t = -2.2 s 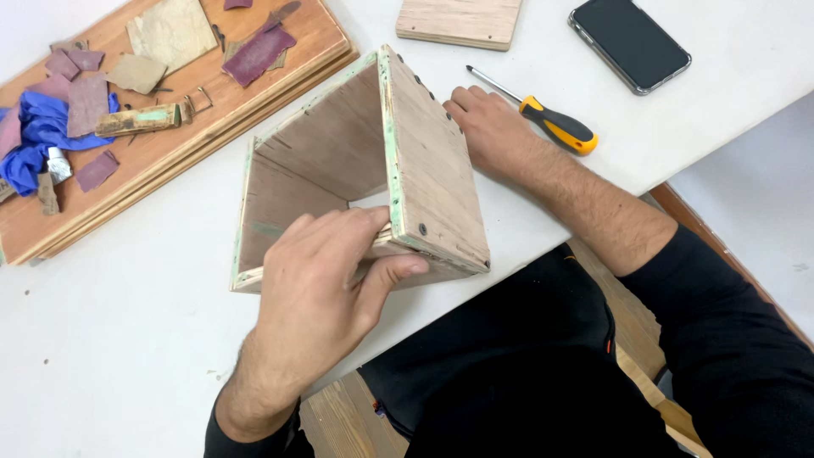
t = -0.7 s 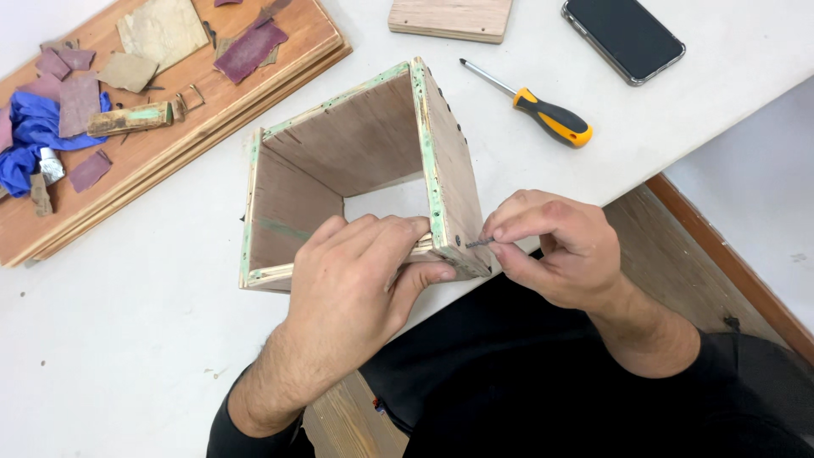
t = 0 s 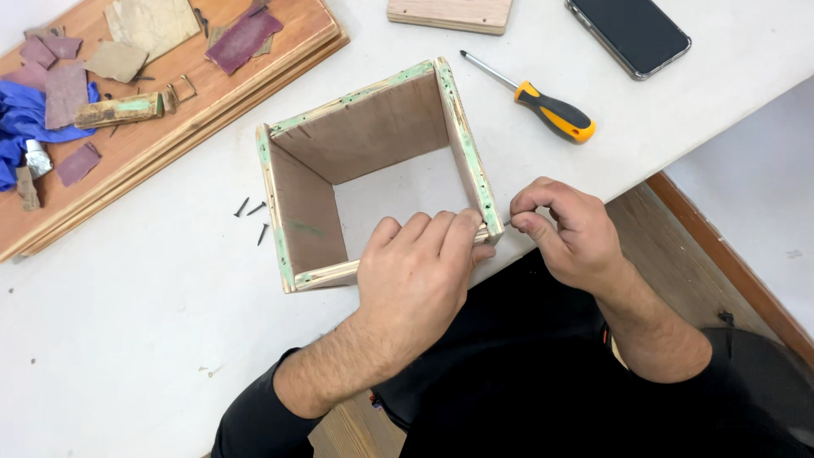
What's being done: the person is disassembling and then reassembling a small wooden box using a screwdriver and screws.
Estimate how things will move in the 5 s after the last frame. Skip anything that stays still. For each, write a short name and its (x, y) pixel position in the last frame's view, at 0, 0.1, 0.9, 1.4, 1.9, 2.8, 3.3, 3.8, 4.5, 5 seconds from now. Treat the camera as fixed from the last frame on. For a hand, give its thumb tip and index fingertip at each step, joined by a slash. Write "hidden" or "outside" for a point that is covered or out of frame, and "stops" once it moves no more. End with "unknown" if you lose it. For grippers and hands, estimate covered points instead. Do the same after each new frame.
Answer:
yellow and black screwdriver: (532, 98) (532, 98) (532, 98) (532, 98) (532, 98) (532, 98) (532, 98) (547, 102) (630, 194) (630, 192)
right hand: (517, 214)/(516, 216) (516, 212)/(514, 213) (521, 192)/(515, 224) (517, 193)/(515, 236) (515, 194)/(512, 236) (512, 198)/(496, 224) (503, 198)/(499, 221) (581, 125)/(584, 106) (711, 156)/(701, 164) (717, 154)/(703, 161)

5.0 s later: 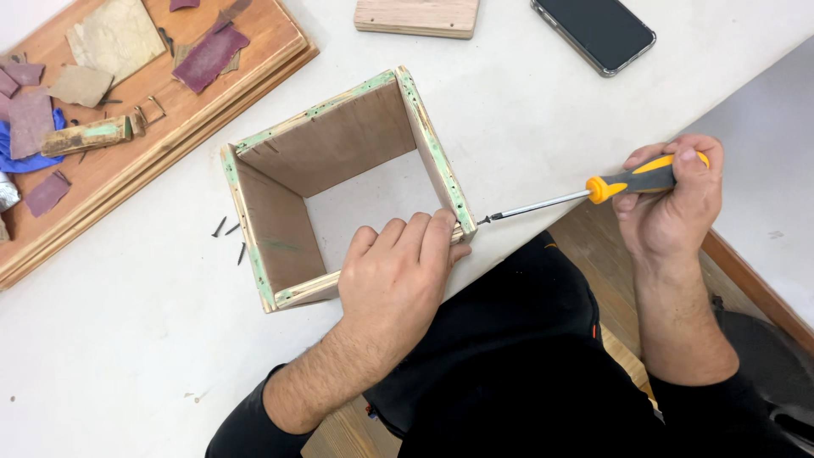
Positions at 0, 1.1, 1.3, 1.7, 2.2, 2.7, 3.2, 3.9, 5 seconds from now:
yellow and black screwdriver: (604, 188) (605, 166) (602, 174) (603, 165) (608, 173) (610, 167) (603, 174) (602, 184) (597, 179)
right hand: (687, 145)/(675, 152) (686, 160)/(687, 111) (686, 154)/(661, 133) (695, 150)/(679, 108) (687, 130)/(667, 141) (668, 158)/(667, 120) (628, 189)/(666, 116) (603, 197)/(617, 148) (606, 206)/(600, 202)

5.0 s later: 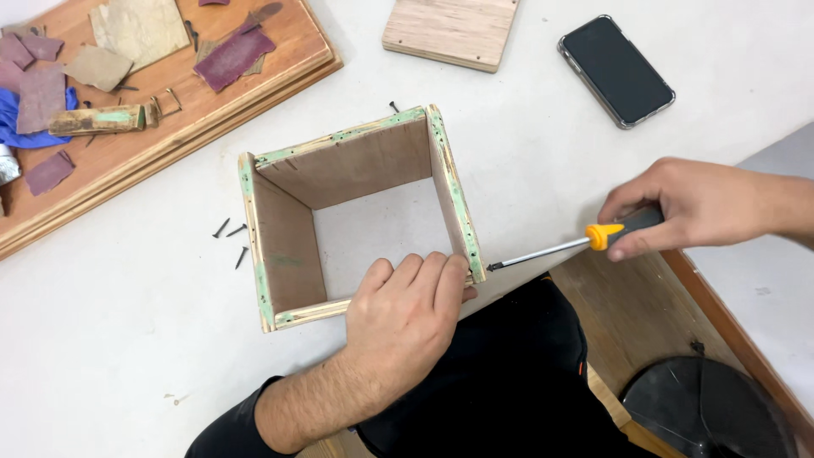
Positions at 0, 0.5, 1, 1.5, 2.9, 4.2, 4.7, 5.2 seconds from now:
right hand: (611, 258)/(605, 252) (608, 250)/(619, 283) (614, 246)/(611, 264) (606, 252)/(651, 203) (584, 244)/(632, 200) (585, 236)/(641, 258) (593, 249)/(621, 203) (620, 264)/(597, 240)

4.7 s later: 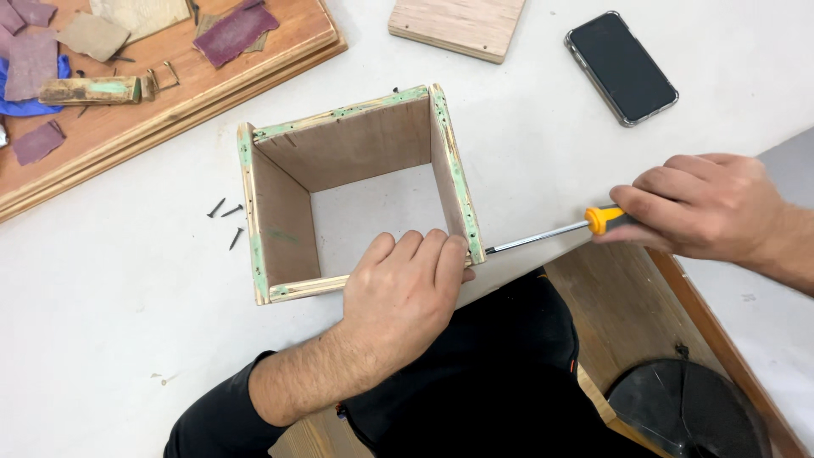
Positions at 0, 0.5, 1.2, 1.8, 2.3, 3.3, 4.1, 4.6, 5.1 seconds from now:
open plywood box: (360, 197) (361, 194) (361, 197) (361, 195) (362, 195) (357, 194) (360, 195) (358, 188) (309, 140)
yellow and black screwdriver: (604, 219) (606, 229) (603, 229) (605, 214) (603, 218) (607, 224) (616, 220) (573, 160) (562, 159)
black screw: (487, 251) (488, 249) (485, 251) (486, 246) (486, 249) (489, 248) hidden hidden (308, 173)
left hand: (473, 253)/(443, 263) (474, 252)/(444, 262) (474, 252)/(442, 270) (477, 247)/(443, 260) (475, 252)/(448, 254) (478, 251)/(443, 258) (480, 249)/(448, 253) (463, 261)/(435, 265) (282, 192)/(256, 167)
right hand: (594, 240)/(625, 195) (620, 256)/(598, 232) (602, 225)/(596, 248) (597, 237)/(612, 191) (601, 245)/(593, 211) (591, 252)/(630, 198) (615, 223)/(620, 243) (575, 177)/(582, 152) (448, 156)/(455, 135)

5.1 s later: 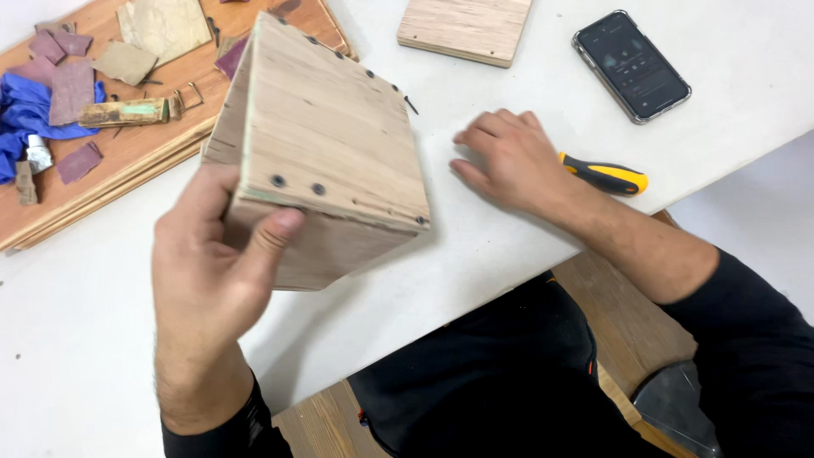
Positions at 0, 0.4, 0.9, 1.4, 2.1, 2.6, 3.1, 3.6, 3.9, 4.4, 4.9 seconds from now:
open plywood box: (318, 159) (318, 157) (322, 172) (346, 182) stops
black screw: (318, 190) (314, 189) (378, 214) (447, 241) (449, 244) (454, 245) hidden hidden hidden hidden hidden
black screw: (411, 104) (425, 139) (441, 179) (467, 247) (460, 253) (460, 252) (460, 252) (463, 252) (465, 252) hidden hidden
left hand: (295, 208)/(271, 186) (289, 209)/(270, 176) (363, 236)/(336, 209) (438, 251)/(403, 237) (439, 251)/(410, 239) (443, 252)/(414, 241) (445, 251)/(415, 243) (448, 253)/(419, 246) (449, 252)/(419, 242) stops
right hand: (452, 166)/(459, 145) (427, 109)/(421, 111) (449, 165)/(438, 164) (485, 244)/(479, 236) (469, 248)/(471, 238) (477, 250)/(471, 244) (479, 245)/(471, 245) (473, 243)/(469, 253) (481, 246)/(478, 249) (472, 239)/(485, 267) (474, 247)/(471, 252)

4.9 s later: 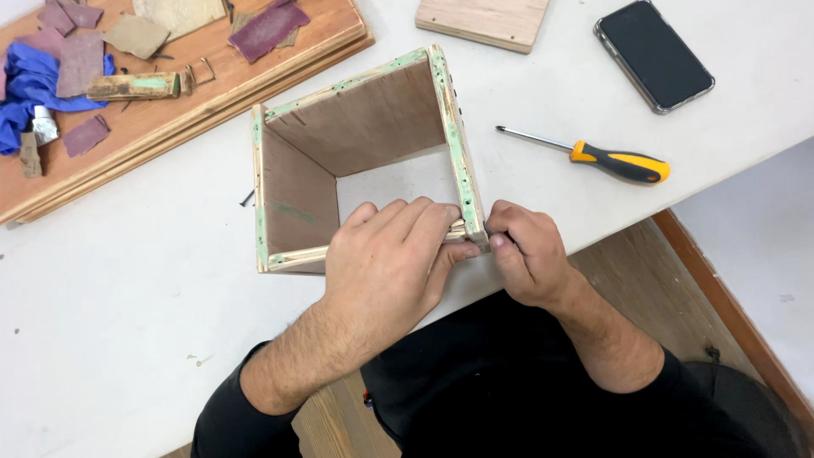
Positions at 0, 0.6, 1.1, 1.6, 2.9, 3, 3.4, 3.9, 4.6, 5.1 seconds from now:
open plywood box: (369, 168) (382, 173) stops
yellow and black screwdriver: (586, 153) (589, 152) (622, 219) (613, 221) (652, 208) (662, 171) (580, 140) (555, 148) (566, 149) (566, 149)
black screw: (247, 198) (247, 198) (247, 198) (247, 198) (247, 198) (247, 198) (247, 198) (196, 185) (389, 228) (499, 253)
left hand: (478, 238)/(447, 223) (490, 232)/(463, 239) (497, 236)/(468, 233) (500, 236)/(471, 233) (514, 250)/(474, 220) (453, 234)/(425, 193) (228, 206)/(222, 191) (190, 202)/(192, 197) (531, 312)/(517, 318) (503, 250)/(461, 226)
right hand: (496, 234)/(492, 240) (594, 174)/(614, 144) (643, 230)/(649, 209) (637, 230)/(642, 210) (732, 179)/(708, 184) (764, 164)/(729, 172) (614, 164)/(633, 144) (584, 175)/(593, 159) (523, 307)/(523, 313) (510, 251)/(501, 247)

